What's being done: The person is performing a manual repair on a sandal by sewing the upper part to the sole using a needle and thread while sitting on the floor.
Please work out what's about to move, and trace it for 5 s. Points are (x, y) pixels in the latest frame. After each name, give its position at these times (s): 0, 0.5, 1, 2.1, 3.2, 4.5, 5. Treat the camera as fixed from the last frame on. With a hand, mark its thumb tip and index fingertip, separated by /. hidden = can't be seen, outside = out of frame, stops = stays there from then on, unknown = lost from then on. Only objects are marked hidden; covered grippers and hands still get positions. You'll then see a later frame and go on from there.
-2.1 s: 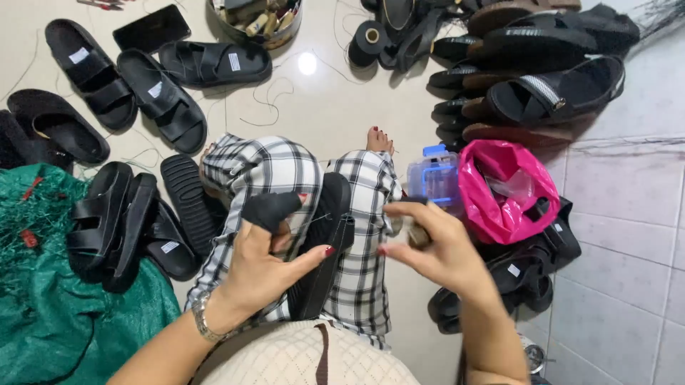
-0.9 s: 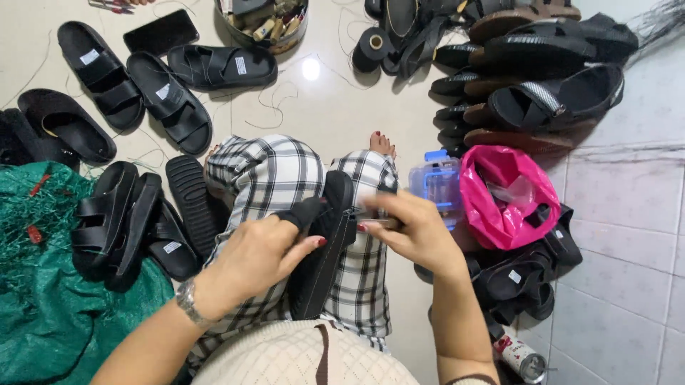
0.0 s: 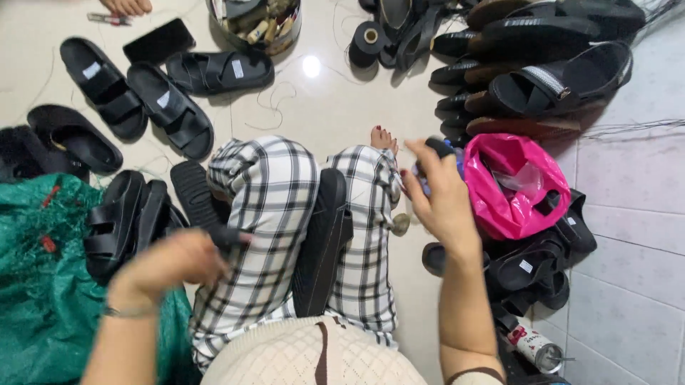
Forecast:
wooden-handled sewing awl: (424, 176) (385, 226) (373, 222) (424, 243) (480, 224) (414, 208) (393, 227)
left hand: (212, 254)/(223, 256) (320, 256)/(329, 180) (327, 250)/(326, 191) (328, 248)/(303, 207) (211, 207)/(200, 185) (210, 256)/(220, 261) (256, 192)/(244, 158)
right hand: (406, 177)/(410, 144) (378, 237)/(352, 217) (363, 231)/(349, 211) (400, 262)/(390, 231) (465, 209)/(457, 185) (402, 208)/(405, 191) (390, 231)/(391, 230)

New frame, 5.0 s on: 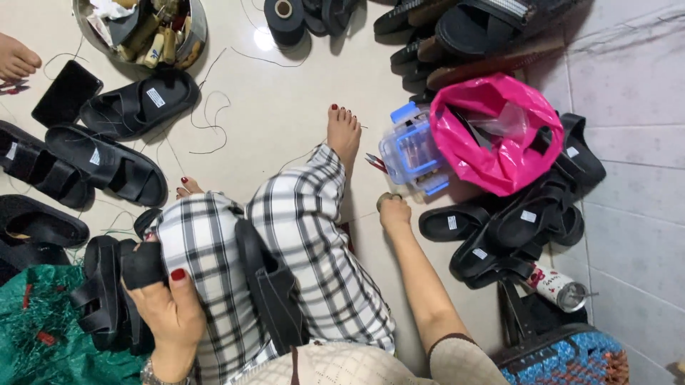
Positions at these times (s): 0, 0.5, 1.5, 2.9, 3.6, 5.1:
black slide sandal with stitched sole: (270, 287) (270, 287) (270, 287) (270, 287) (274, 307) (287, 268)
red thread snips: (376, 163) (374, 165) outside outside (202, 358) hidden
left hand: (181, 275)/(156, 240) (195, 247)/(172, 214) (354, 355)/(352, 357) outside (235, 279)/(239, 287) (271, 239)/(271, 249)
right hand: (389, 209)/(391, 206) (377, 178)/(384, 180) (347, 259)/(335, 246) (296, 261)/(285, 253) (302, 253)/(304, 252) (397, 180)/(400, 169)

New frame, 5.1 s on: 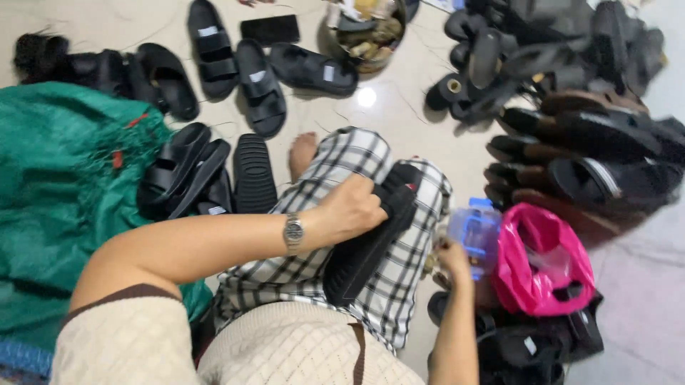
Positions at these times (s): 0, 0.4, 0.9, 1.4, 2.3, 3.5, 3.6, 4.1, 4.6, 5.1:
black slide sandal with stitched sole: (370, 237) (365, 239) (374, 224) (279, 260) (389, 170) (403, 185) (402, 185) (403, 184) (400, 182) (400, 190)
wooden-handled sewing awl: hidden (435, 266) (424, 281) (432, 288) (420, 278) (422, 264) (421, 263) (420, 270) (415, 259) (419, 259)
left hand: (382, 206)/(374, 213) (372, 211)/(362, 218) (364, 297)/(332, 267) (247, 193)/(246, 216) (374, 209)/(355, 208) (372, 264)/(379, 217) (373, 264)/(380, 217) (376, 266)/(366, 234) (383, 258)/(360, 238) (384, 265)/(361, 238)
right hand: (433, 249)/(436, 243) (428, 273)/(443, 260) (416, 285)/(433, 274) (423, 284)/(424, 284) (410, 281)/(423, 271) (419, 271)/(399, 248) (419, 271)/(400, 249) (415, 285)/(400, 252) (415, 271)/(395, 247) (416, 263)/(398, 245)

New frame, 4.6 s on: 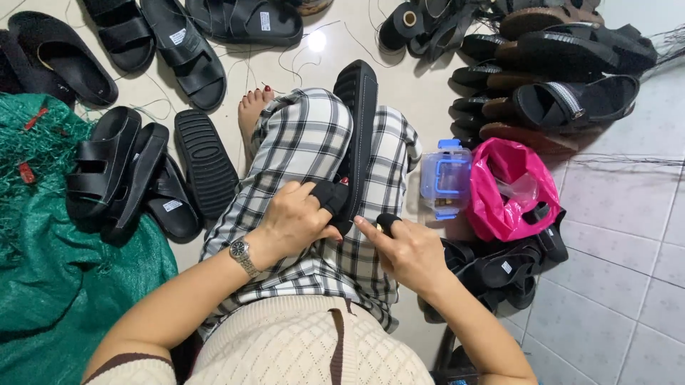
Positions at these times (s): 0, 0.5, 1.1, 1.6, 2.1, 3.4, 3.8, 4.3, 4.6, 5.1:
black slide sandal with stitched sole: (351, 148) (352, 158) (353, 158) (353, 158) (353, 158) (353, 158) (345, 152) (339, 156) (341, 149) (339, 150)
wooden-handled sewing awl: (380, 228) (383, 229) (395, 241) (395, 241) (395, 241) (427, 272) (457, 240) (501, 266) (510, 257) (447, 231)
left hand: (347, 233)/(319, 215) (349, 241)/(319, 216) (330, 308)/(347, 287) (316, 254)/(319, 253) (316, 271)/(289, 278) (345, 250)/(304, 238) (347, 240)/(317, 231) (346, 228)/(312, 233) (344, 236)/(319, 218) (250, 207)/(225, 205)
right hand: (382, 240)/(357, 220) (381, 233)/(359, 219) (348, 281)/(344, 283) (326, 277)/(328, 239) (347, 268)/(336, 254) (402, 283)/(403, 243) (439, 230)/(432, 227) (537, 267)/(552, 249) (487, 235)/(501, 217) (425, 221)/(429, 218)

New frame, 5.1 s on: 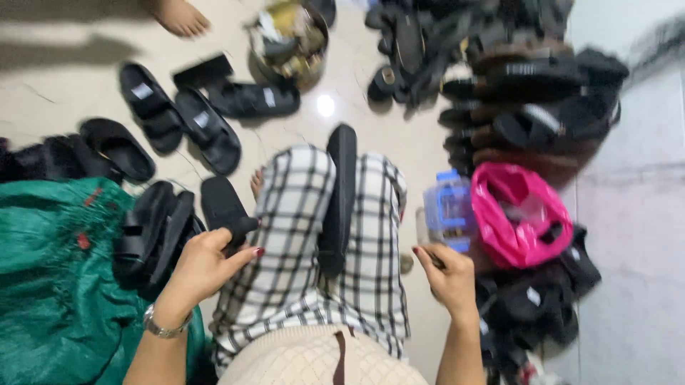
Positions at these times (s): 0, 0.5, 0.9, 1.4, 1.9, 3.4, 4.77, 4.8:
wooden-handled sewing awl: (437, 260) (459, 232) (424, 215) hidden hidden (382, 287) (537, 318) (538, 318)
left hand: (253, 255)/(233, 256) (237, 241)/(208, 248) (306, 255)/(290, 192) (301, 210)/(296, 195) (303, 212)/(282, 198) (245, 263)/(245, 237) (189, 252)/(184, 235) (187, 251)/(182, 234)
right hand: (417, 253)/(422, 249) (452, 229)/(454, 226) (415, 209)/(413, 212) (407, 218)/(406, 219) (406, 219)/(404, 221) (355, 293)/(354, 252) (551, 294)/(553, 297) (554, 296)/(557, 300)

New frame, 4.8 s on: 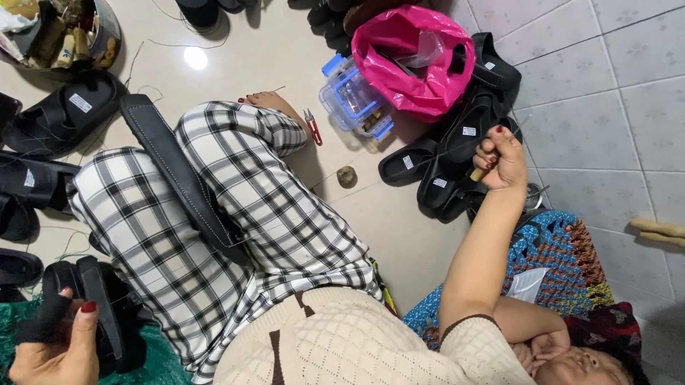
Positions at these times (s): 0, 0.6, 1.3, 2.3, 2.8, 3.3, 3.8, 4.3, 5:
black slide sandal with stitched sole: (182, 176) (182, 176) (182, 176) (181, 153) (173, 155) (138, 178) (138, 178) (138, 178) (213, 164)
wooden-handled sewing awl: (484, 166) (504, 159) (318, 207) (285, 197) (279, 199) (264, 209) (265, 213) (304, 221) (304, 228)
left hand: (87, 309)/(66, 298) (105, 302)/(84, 291) (109, 292)/(57, 262) (261, 234)/(216, 179) (263, 231)/(223, 183) (255, 239)/(208, 199) (234, 242)/(234, 229) (259, 243)/(220, 228) (268, 245)/(226, 215)
right hand: (494, 134)/(498, 136) (536, 127)/(531, 130) (311, 222)/(281, 204) (289, 209)/(249, 205) (281, 211)/(252, 211) (260, 213)/(247, 213) (259, 219)/(253, 211) (317, 238)/(263, 222) (297, 240)/(286, 237)

